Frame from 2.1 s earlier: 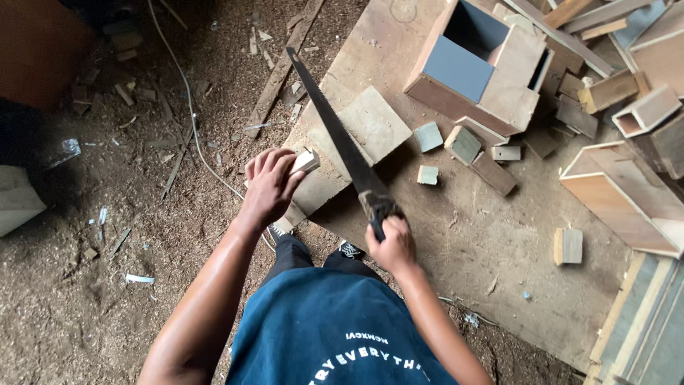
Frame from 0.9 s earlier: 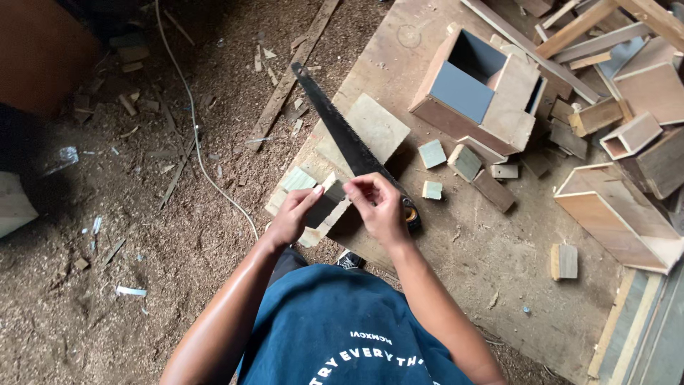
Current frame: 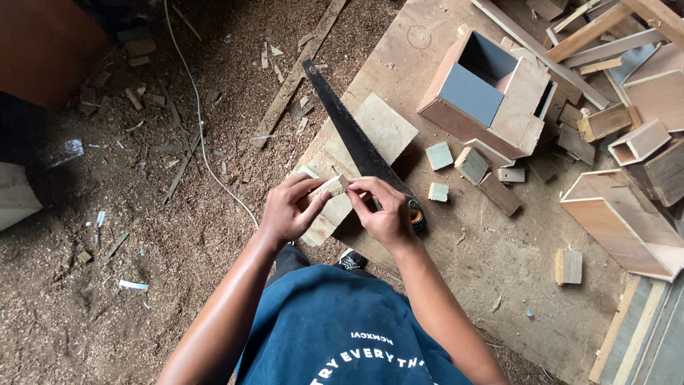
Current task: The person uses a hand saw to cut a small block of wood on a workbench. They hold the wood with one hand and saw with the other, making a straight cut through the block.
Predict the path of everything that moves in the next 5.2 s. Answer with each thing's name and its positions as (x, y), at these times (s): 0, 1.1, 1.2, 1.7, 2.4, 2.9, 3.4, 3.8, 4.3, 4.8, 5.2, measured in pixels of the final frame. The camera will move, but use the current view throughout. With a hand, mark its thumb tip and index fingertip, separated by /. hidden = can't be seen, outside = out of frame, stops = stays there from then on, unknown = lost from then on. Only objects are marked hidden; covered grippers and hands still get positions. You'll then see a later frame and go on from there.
hand saw with black handle: (361, 150) (361, 150) (361, 150) (361, 150) (361, 150) (365, 150) (372, 160) (400, 166) (438, 180) (449, 178) (449, 178)
small wooden sawing bench with cleats: (342, 165) (342, 165) (342, 165) (342, 165) (342, 165) (342, 165) (342, 165) (342, 165) (356, 181) (352, 175) (355, 181)
left hand: (327, 195)/(325, 183) (339, 203)/(330, 175) (340, 204)/(332, 177) (336, 212)/(331, 186) (336, 203)/(327, 177) (327, 189)/(308, 175) (273, 196)/(254, 196) (309, 223)/(298, 219) (301, 225)/(289, 202) (301, 215)/(267, 188) (303, 210)/(274, 178)
right hand: (350, 189)/(352, 183) (356, 184)/(358, 178) (354, 185)/(359, 180) (354, 189)/(360, 188) (349, 178)/(351, 177) (381, 221)/(419, 195) (388, 235)/(424, 203) (407, 243)/(434, 231) (435, 256)/(470, 240) (360, 199)/(386, 172) (359, 200)/(392, 181)

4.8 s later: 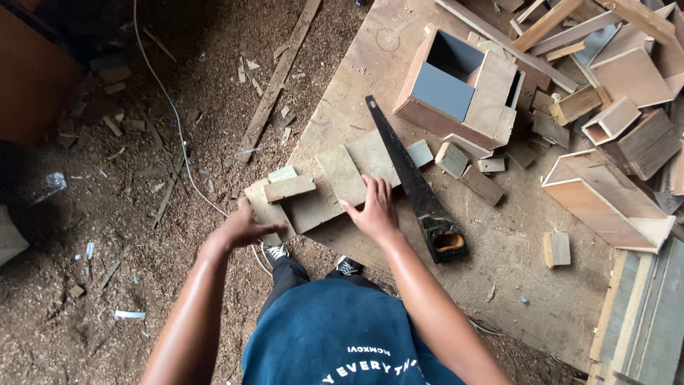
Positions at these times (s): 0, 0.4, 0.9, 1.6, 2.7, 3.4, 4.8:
hand saw with black handle: (411, 179) (411, 179) (411, 179) (428, 193) (347, 159) (368, 160) (330, 174)
small rectangular wood block: (290, 188) (290, 188) (309, 185) (318, 178) (307, 177) (315, 177) (313, 180)
small wooden sawing bench with cleats: (333, 182) (336, 187) (350, 192) stops
left hand: (286, 227)/(252, 203) (288, 222)/(256, 193) (319, 207)/(307, 161) (319, 195)/(316, 163) (315, 195)/(316, 169) (311, 196)/(316, 165) (325, 199)/(314, 172)
right hand: (344, 205)/(367, 175) (343, 205)/(374, 183) (413, 242)/(427, 230) (433, 270)/(441, 270) (376, 234)/(378, 245) (375, 236)/(375, 250) (360, 256)/(362, 266)

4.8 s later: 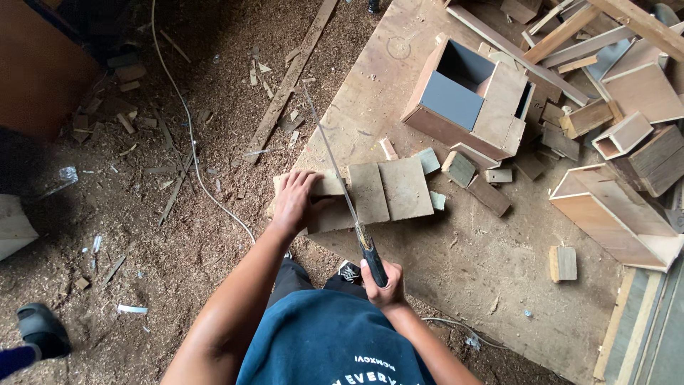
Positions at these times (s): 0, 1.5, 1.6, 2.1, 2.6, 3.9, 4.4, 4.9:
hand saw with black handle: (344, 190) (349, 199) (349, 194) (348, 200) (349, 200) (350, 207) (352, 207) (358, 226)
left hand: (332, 202)/(321, 174) (314, 159)/(307, 175) (317, 157)/(307, 176) (318, 162)/(310, 174) (315, 163)/(309, 177) stops
right hand: (365, 262)/(367, 271) (360, 276)/(363, 288) (358, 270)/(359, 281) (347, 272)/(349, 282) (355, 272)/(356, 284) (361, 284)/(361, 298) (364, 284)/(365, 300) (379, 312)/(382, 329)

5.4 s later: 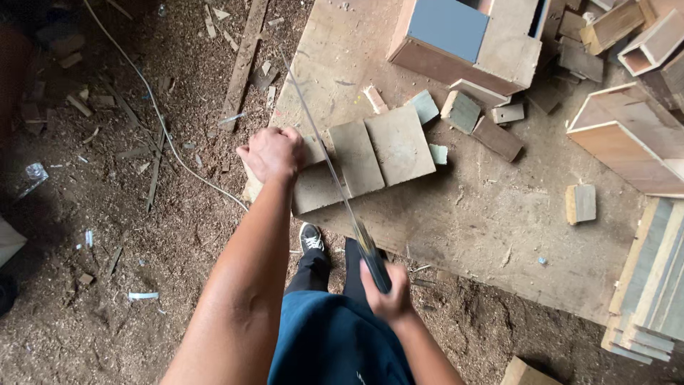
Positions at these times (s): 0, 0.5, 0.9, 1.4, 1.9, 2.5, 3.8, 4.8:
hand saw with black handle: (337, 180) (326, 162) (327, 173) (337, 193) (334, 184) (323, 149) (321, 154) (317, 140)
right hand: (364, 266)/(370, 284) (349, 251)/(353, 266) (349, 255)/(355, 273) (362, 277)/(363, 287) (361, 275)/(366, 294) (350, 240)/(355, 259) (345, 245)/(348, 265) (336, 229)/(341, 246)

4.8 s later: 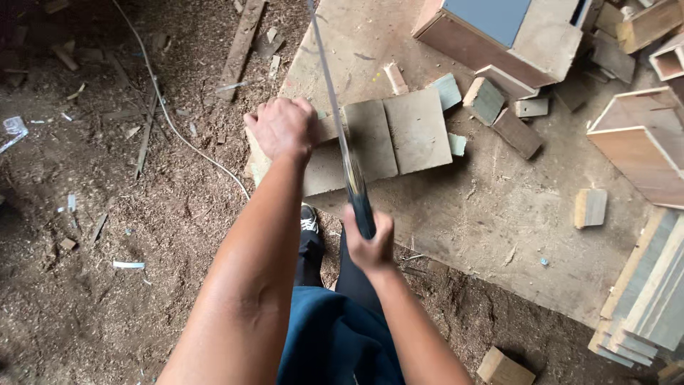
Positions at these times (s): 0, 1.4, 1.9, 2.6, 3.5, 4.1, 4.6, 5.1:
hand saw with black handle: (336, 112) (332, 106) (363, 207) (362, 213) (352, 193) (356, 198) (351, 168) (340, 109)
right hand: (349, 212)/(352, 230) (348, 210)/(351, 231) (385, 307)/(386, 318) (383, 307)/(384, 321) (368, 288)/(371, 306) (370, 300)/(374, 320) (364, 272)/(368, 297) (352, 208)/(353, 227)

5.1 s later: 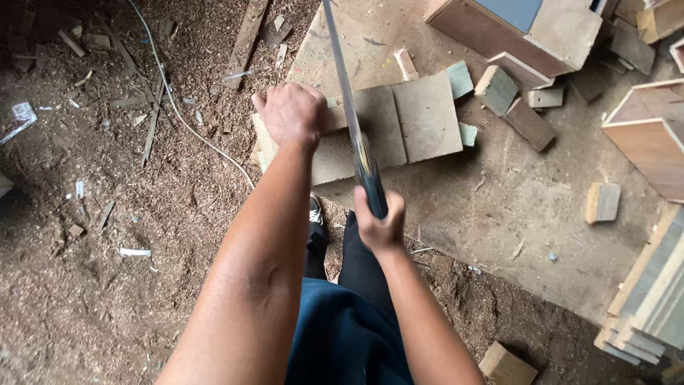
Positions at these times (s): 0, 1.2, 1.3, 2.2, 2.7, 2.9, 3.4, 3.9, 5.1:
hand saw with black handle: (346, 94) (364, 198) (363, 199) (362, 176) (347, 118) (357, 142) (349, 129) (357, 160) (364, 194)
left hand: (301, 90)/(297, 104) (299, 84)/(297, 105) (299, 86)/(298, 108) (310, 89)/(300, 102) (313, 95)/(302, 102) (312, 93)/(302, 100) (312, 94)/(300, 107) (315, 95)/(303, 111) (309, 95)/(302, 115)
right hand: (358, 195)/(358, 214) (390, 304)/(391, 312) (390, 302)/(390, 310) (382, 280)/(382, 291) (365, 210)/(365, 224) (374, 224)/(377, 242) (363, 223)/(367, 242) (376, 257)/(380, 274) (382, 296)/(386, 313)

